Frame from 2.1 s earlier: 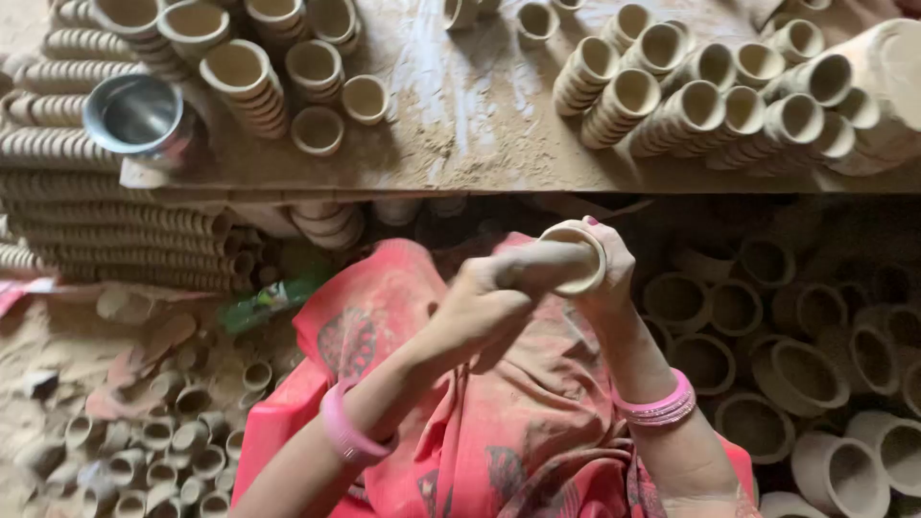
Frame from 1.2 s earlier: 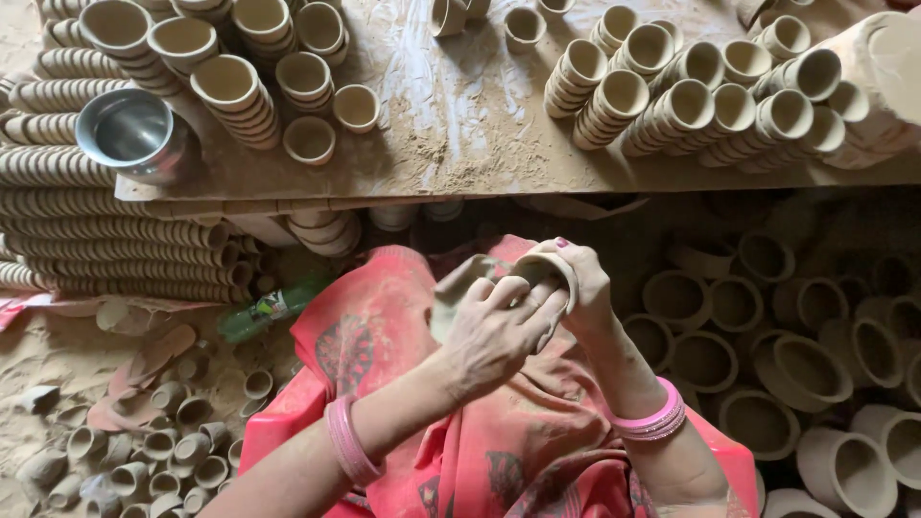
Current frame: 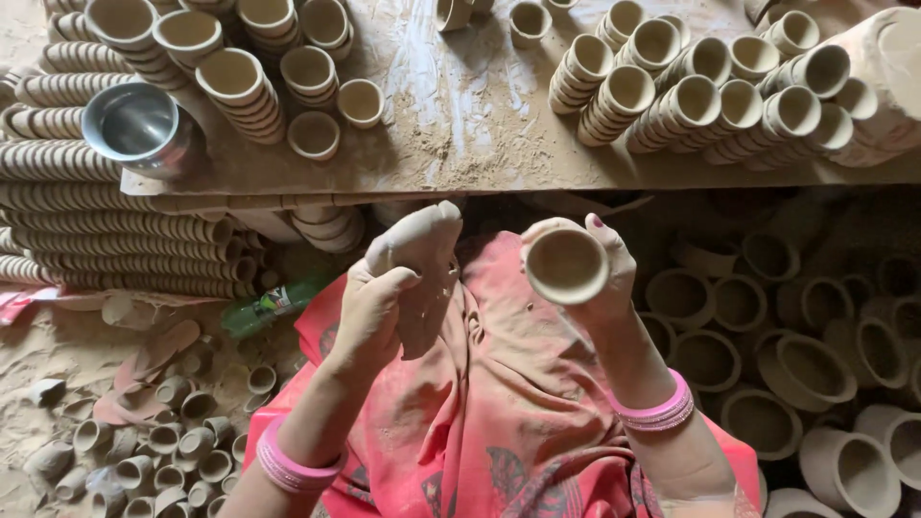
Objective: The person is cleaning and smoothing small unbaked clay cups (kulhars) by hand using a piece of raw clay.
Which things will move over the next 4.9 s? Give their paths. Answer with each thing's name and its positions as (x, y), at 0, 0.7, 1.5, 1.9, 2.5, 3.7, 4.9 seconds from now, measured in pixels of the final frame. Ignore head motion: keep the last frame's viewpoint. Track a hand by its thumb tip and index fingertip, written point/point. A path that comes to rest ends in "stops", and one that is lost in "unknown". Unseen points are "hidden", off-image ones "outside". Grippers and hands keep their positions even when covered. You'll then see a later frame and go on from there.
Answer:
small unbaked clay cup: (566, 265) (517, 257) (546, 309) (582, 309) (578, 296) (574, 313) hidden
flat clay-coated smoothing pad: (424, 266) (469, 254) (496, 333) (551, 333) (556, 335) (564, 290) (540, 304)
left hand: (414, 278)/(424, 228) (429, 226)/(482, 196) (469, 258)/(534, 247) (533, 259)/(590, 244) (554, 273)/(586, 271) (568, 306)/(578, 263) (594, 329)/(604, 271)
right hand: (594, 214)/(535, 241) (513, 281)/(549, 224) (544, 354)/(572, 302) (574, 357)/(581, 333) (588, 322)/(580, 301) (585, 335)/(569, 312) (579, 326)/(575, 318)

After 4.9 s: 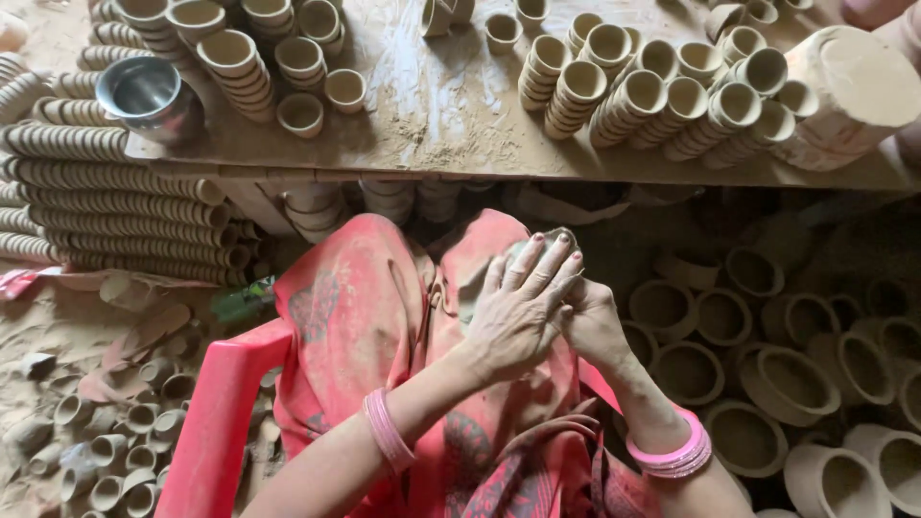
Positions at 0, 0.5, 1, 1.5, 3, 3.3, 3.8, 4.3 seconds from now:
flat clay-coated smoothing pad: (504, 268) (496, 264) (536, 230) (507, 263) (503, 254) (525, 246) (510, 263) (519, 265)
left hand: (552, 292)/(561, 237) (546, 283)/(555, 228) (538, 285)/(561, 240) (509, 244)/(526, 220) (529, 297)/(541, 238) (535, 288)/(541, 235) (501, 241)/(529, 228) (551, 314)/(567, 267)
right hand: (542, 294)/(538, 285) (549, 295)/(548, 266) (551, 289)/(546, 266) (541, 305)/(534, 289) (543, 289)/(543, 298) (551, 290)/(544, 255) (550, 286)/(538, 274) (540, 302)/(545, 298)

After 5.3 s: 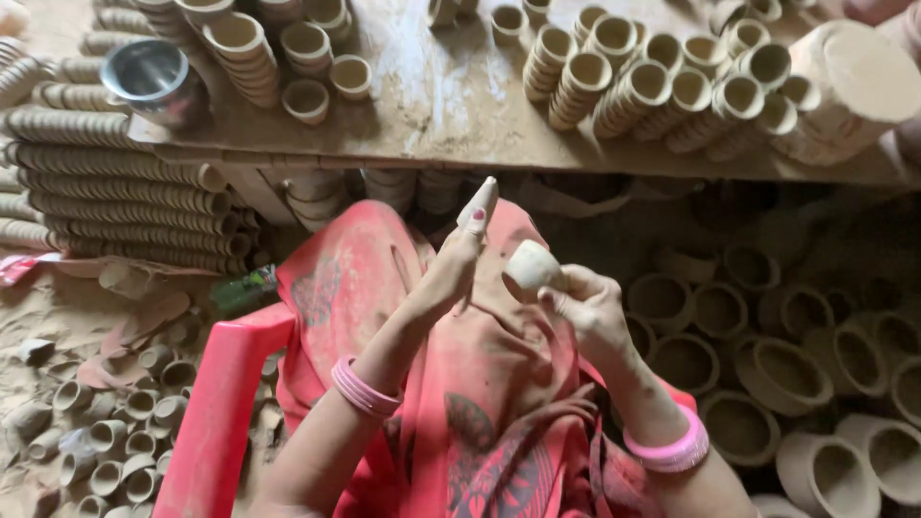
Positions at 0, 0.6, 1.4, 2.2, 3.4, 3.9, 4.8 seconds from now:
small unbaked clay cup: (531, 269) hidden hidden (556, 282) (535, 278) (543, 276) (558, 273)
flat clay-coated smoothing pad: (479, 219) (513, 259) (525, 256) (532, 246) (521, 256) (534, 241) (527, 262)
left hand: (486, 216)/(491, 186) (550, 315)/(567, 255) (530, 259)/(534, 210) (542, 289)/(542, 231) (532, 268)/(538, 227) (542, 281)/(547, 221) (523, 273)/(532, 233)
right hand: (545, 298)/(539, 279) (542, 305)/(539, 273) (540, 309)/(536, 305) (544, 304)/(539, 285) (534, 308)/(530, 282) (549, 317)/(540, 302) (557, 301)/(552, 286)

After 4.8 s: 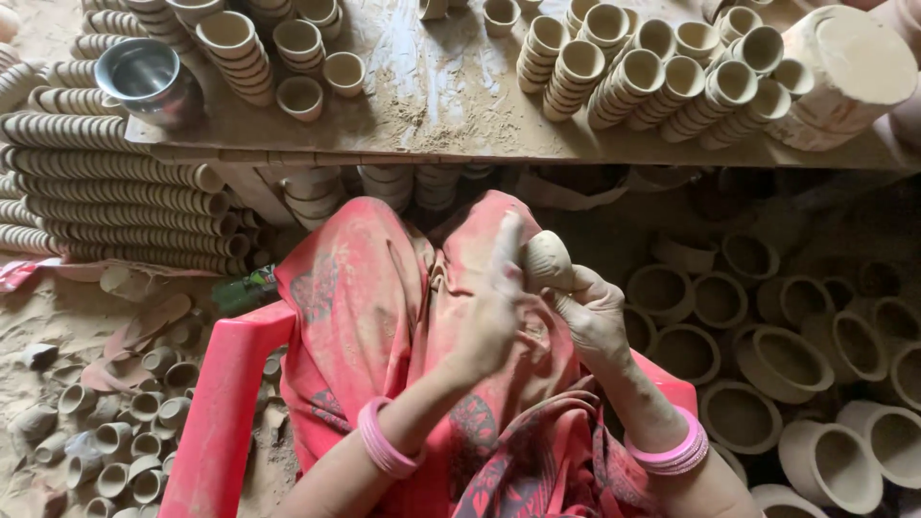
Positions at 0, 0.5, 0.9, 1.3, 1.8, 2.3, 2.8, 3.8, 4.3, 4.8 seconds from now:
flat clay-coated smoothing pad: (514, 252) (529, 238) (513, 231) (457, 236) (499, 249) (506, 245) (475, 237) (502, 262) (487, 241) (529, 262)
left hand: (510, 263)/(518, 223) (557, 290)/(553, 231) (532, 261)/(524, 209) (428, 205)/(444, 174) (538, 300)/(549, 242) (534, 286)/(539, 233) (480, 253)/(478, 205) (484, 248)/(514, 230) (480, 256)/(493, 221) (559, 309)/(572, 251)

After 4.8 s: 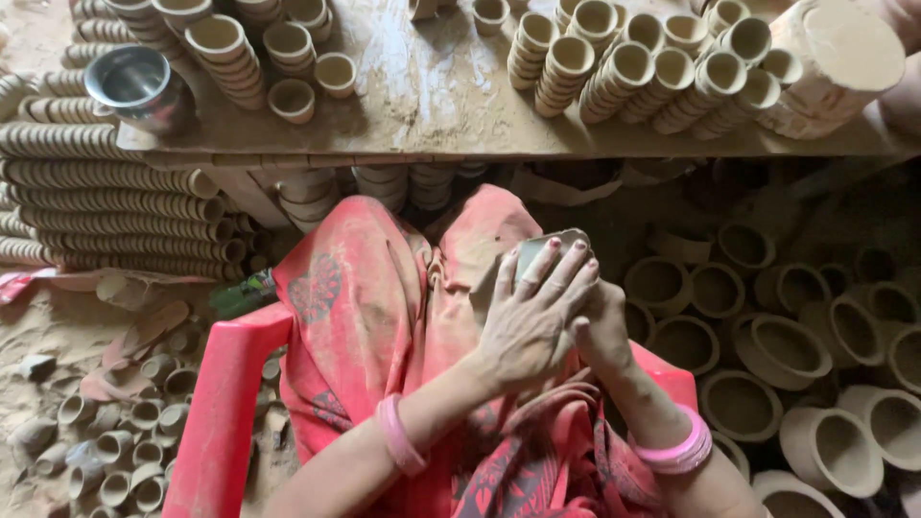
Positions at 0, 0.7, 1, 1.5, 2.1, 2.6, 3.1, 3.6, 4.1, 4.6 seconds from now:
small unbaked clay cup: (550, 265) (562, 263) (563, 267) (537, 274) (551, 271) (558, 258) (564, 264) (532, 267) (531, 291) (548, 279)
flat clay-coated smoothing pad: (532, 259) (494, 258) (502, 258) (466, 238) (491, 270) (493, 274) (514, 269) (501, 302) (513, 326) (481, 291)
left hand: (562, 306)/(576, 248) (540, 299)/(547, 249) (537, 298)/(549, 252) (468, 253)/(478, 219) (523, 296)/(532, 262) (530, 297)/(535, 263) (545, 301)/(557, 267) (478, 249)/(515, 246) (510, 259)/(536, 249) (474, 259)/(470, 232)
right hand: (562, 295)/(551, 274) (580, 275)/(557, 249) (574, 276)/(555, 255) (582, 277)/(547, 252) (563, 279)/(542, 259) (577, 268)/(556, 250) (575, 272)/(556, 246) (547, 298)/(539, 275) (513, 315)/(553, 256) (533, 312)/(554, 251)

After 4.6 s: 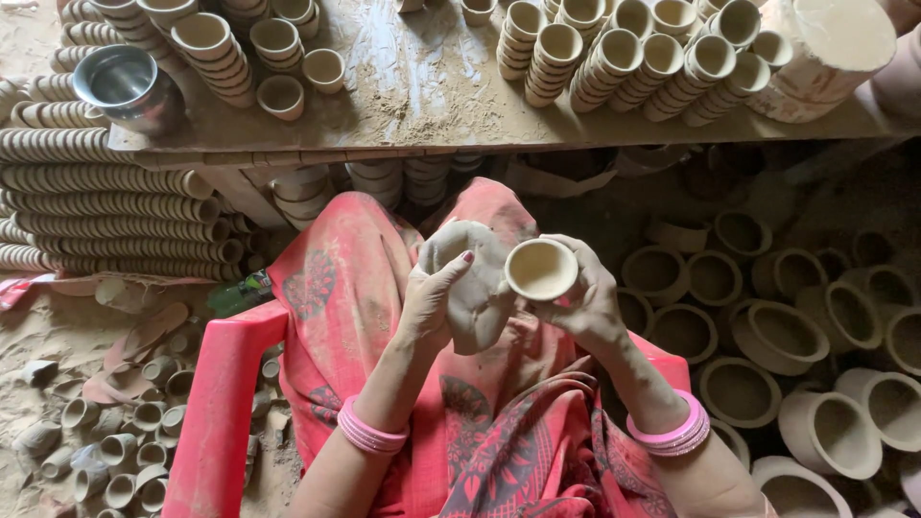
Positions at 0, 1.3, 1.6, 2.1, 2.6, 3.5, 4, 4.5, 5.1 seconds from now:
small unbaked clay cup: (541, 270) (580, 283) (576, 281) (578, 279) (587, 266) (567, 266) (569, 286) (562, 288) (564, 278)
flat clay-coated smoothing pad: (475, 285) (542, 314) (550, 309) (541, 309) (464, 304) (461, 302) (477, 292) (475, 285) (478, 278)
left hand: (467, 253)/(462, 226) (568, 343)/(583, 318) (553, 332)/(575, 308) (540, 332)/(570, 299) (464, 285)/(462, 249) (462, 290)/(464, 252) (548, 329)/(561, 287) (541, 322)/(554, 295) (541, 315)/(557, 288)
right hand: (526, 304)/(546, 242) (612, 257)/(574, 258) (594, 259)/(563, 262) (606, 246)/(565, 257) (593, 246)/(575, 246) (605, 238)/(546, 241) (564, 273)/(545, 267) (556, 281)/(545, 268) (583, 255)/(546, 259)

